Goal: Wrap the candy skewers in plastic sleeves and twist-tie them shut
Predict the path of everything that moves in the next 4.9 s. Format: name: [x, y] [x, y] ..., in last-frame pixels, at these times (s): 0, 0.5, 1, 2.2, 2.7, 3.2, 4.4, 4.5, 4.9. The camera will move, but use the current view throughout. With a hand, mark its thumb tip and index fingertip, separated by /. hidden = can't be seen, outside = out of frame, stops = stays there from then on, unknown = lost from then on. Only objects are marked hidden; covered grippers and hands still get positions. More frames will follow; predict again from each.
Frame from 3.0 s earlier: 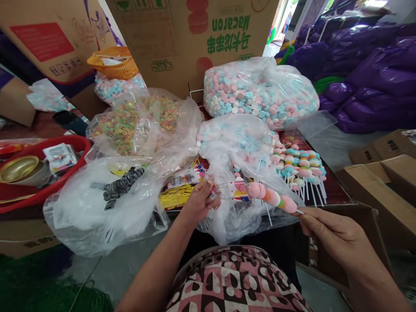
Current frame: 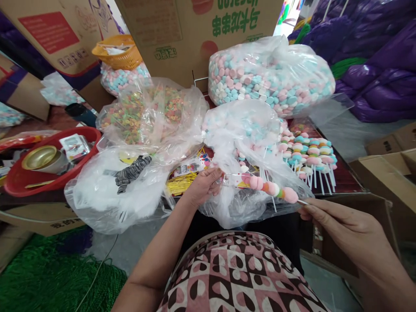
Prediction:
pink marshmallow skewer: [273, 189] [271, 189] [271, 195] [270, 190] [273, 189] [282, 184] [256, 152] [261, 151] [286, 186]
clear printed plastic sleeve: [233, 179] [236, 181] [233, 184] [231, 181] [233, 180] [235, 178] [241, 185] [243, 181] [227, 173]
right hand: [305, 208]/[299, 200] [303, 207]/[297, 201] [301, 207]/[296, 204] [299, 202]/[293, 203] [303, 202]/[298, 202] [306, 201]/[301, 208] [268, 180]/[262, 187] [272, 180]/[266, 187] [295, 202]/[288, 206]

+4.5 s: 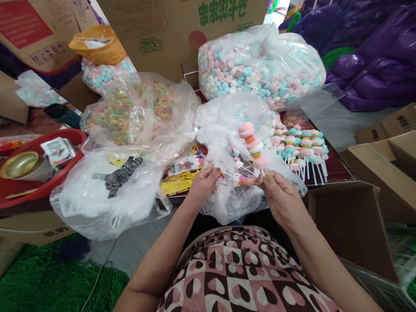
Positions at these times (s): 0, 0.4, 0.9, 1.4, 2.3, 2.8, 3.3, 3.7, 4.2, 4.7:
pink marshmallow skewer: [254, 146] [279, 179] [261, 182] [264, 185] [261, 189] [255, 186] [241, 177] [237, 177] [227, 162] [219, 162]
clear printed plastic sleeve: [237, 178] [221, 170] [224, 174] [225, 177] [229, 178] [231, 180] [223, 163] [223, 157] [217, 149] [215, 154]
left hand: [221, 167]/[218, 177] [211, 162]/[209, 173] [214, 164]/[213, 174] [217, 165]/[215, 173] [221, 166]/[217, 175] [216, 164]/[224, 161] [197, 155]/[226, 149] [227, 152]/[233, 158] [232, 155]/[238, 162] [212, 143]/[220, 140]
right hand: [266, 174]/[260, 182] [289, 196]/[282, 200] [289, 200]/[282, 202] [296, 201]/[286, 202] [293, 205]/[291, 200] [282, 198]/[278, 200] [262, 194]/[257, 199] [251, 194]/[248, 197] [245, 189]/[242, 189] [242, 191]/[238, 191]

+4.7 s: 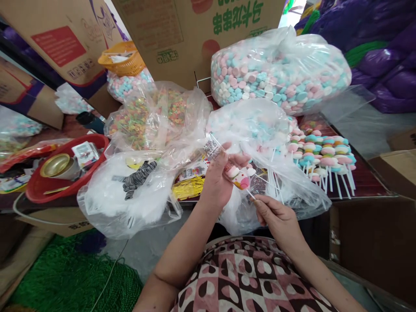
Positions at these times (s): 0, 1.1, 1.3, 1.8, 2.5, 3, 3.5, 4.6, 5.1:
pink marshmallow skewer: [232, 170] [241, 155] [240, 153] [232, 158] [268, 181] [245, 172] [163, 164] [162, 169] [173, 168]
clear printed plastic sleeve: [228, 163] [243, 158] [243, 157] [234, 160] [268, 181] [246, 170] [164, 166] [163, 171] [174, 170]
left hand: [226, 152]/[233, 148] [259, 180]/[246, 193] [253, 176]/[251, 181] [255, 171]/[258, 170] [271, 215]/[269, 226] [239, 190]/[241, 200] [168, 178]/[178, 185] [165, 179]/[176, 184] [175, 178]/[187, 187]
right hand: [255, 201]/[251, 200] [261, 194]/[256, 198] [261, 194]/[255, 197] [252, 198]/[249, 204] [259, 194]/[251, 181] [231, 179]/[240, 178] [198, 181]/[195, 183] [205, 176]/[205, 180] unknown

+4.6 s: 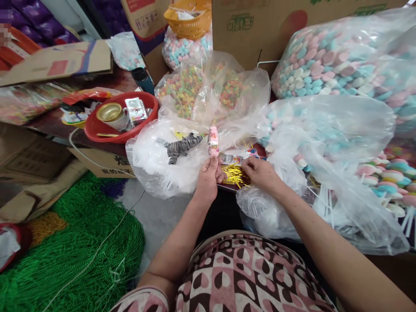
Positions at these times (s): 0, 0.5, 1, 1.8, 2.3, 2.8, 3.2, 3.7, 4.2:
pink marshmallow skewer: [214, 142] [228, 145] [257, 144] [273, 145] [231, 137] [248, 143] [275, 152] [282, 155] [272, 149]
clear printed plastic sleeve: [214, 144] [228, 146] [257, 146] [272, 146] [231, 138] [248, 144] [275, 152] [282, 155] [272, 149]
gold twist tie: hidden hidden [257, 167] [267, 168] [243, 162] [242, 165] [263, 171] [271, 175] [264, 167]
left hand: [217, 153]/[221, 162] [232, 155]/[234, 168] [259, 158]/[251, 176] [265, 160]/[265, 173] [230, 147]/[232, 161] [246, 158]/[241, 169] [265, 165]/[262, 181] [274, 171]/[270, 188] [266, 165]/[263, 176]

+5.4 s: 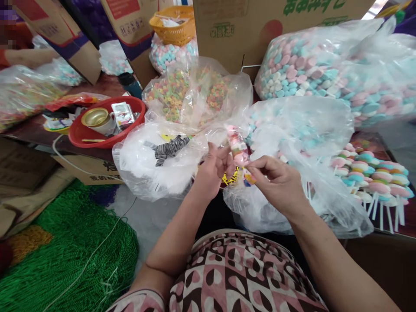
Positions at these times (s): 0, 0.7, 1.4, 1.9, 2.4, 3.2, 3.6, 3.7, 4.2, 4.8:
pink marshmallow skewer: [237, 146] [259, 206] outside hidden hidden hidden hidden hidden hidden hidden
clear printed plastic sleeve: [239, 150] [259, 204] outside hidden hidden hidden hidden hidden hidden hidden
clear printed plastic sleeve: hidden hidden hidden [235, 156] [233, 155] [259, 164] [276, 168] [280, 171] [297, 185] [315, 190]
left hand: [215, 142]/[246, 167] [263, 197]/[270, 193] [269, 187]/[274, 184] [232, 157]/[230, 155] [230, 150]/[229, 155] [256, 154]/[247, 164] [274, 171]/[266, 174] [276, 175]/[266, 178] [292, 177]/[276, 186] [313, 191]/[300, 196]
right hand: [251, 165]/[249, 171] [262, 177]/[258, 185] outside unknown

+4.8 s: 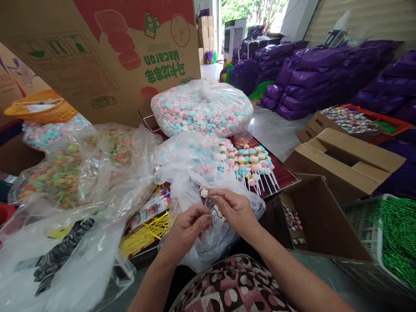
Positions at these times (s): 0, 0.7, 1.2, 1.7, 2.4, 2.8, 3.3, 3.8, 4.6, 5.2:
clear printed plastic sleeve: [212, 211] [183, 198] [218, 204] [221, 194] [222, 201] [216, 220] [210, 225] [213, 225] [210, 227] [221, 234]
blue-topped marshmallow skewer: hidden [243, 167] [237, 168] [223, 183] [214, 183] [208, 200] [203, 203] [206, 204] [203, 207] [214, 215]
left hand: [209, 214]/[209, 220] [178, 209]/[179, 209] [207, 186]/[206, 170] [216, 179]/[218, 169] [222, 185]/[222, 177] [213, 200]/[216, 194] [208, 204]/[212, 201] [211, 203]/[214, 201] [208, 205]/[212, 204] [217, 217]/[223, 215]
right hand: [214, 196]/[206, 195] [242, 175]/[244, 182] [245, 187]/[244, 188] [239, 203]/[237, 205] [227, 207]/[225, 213] [250, 140]/[251, 143] unknown

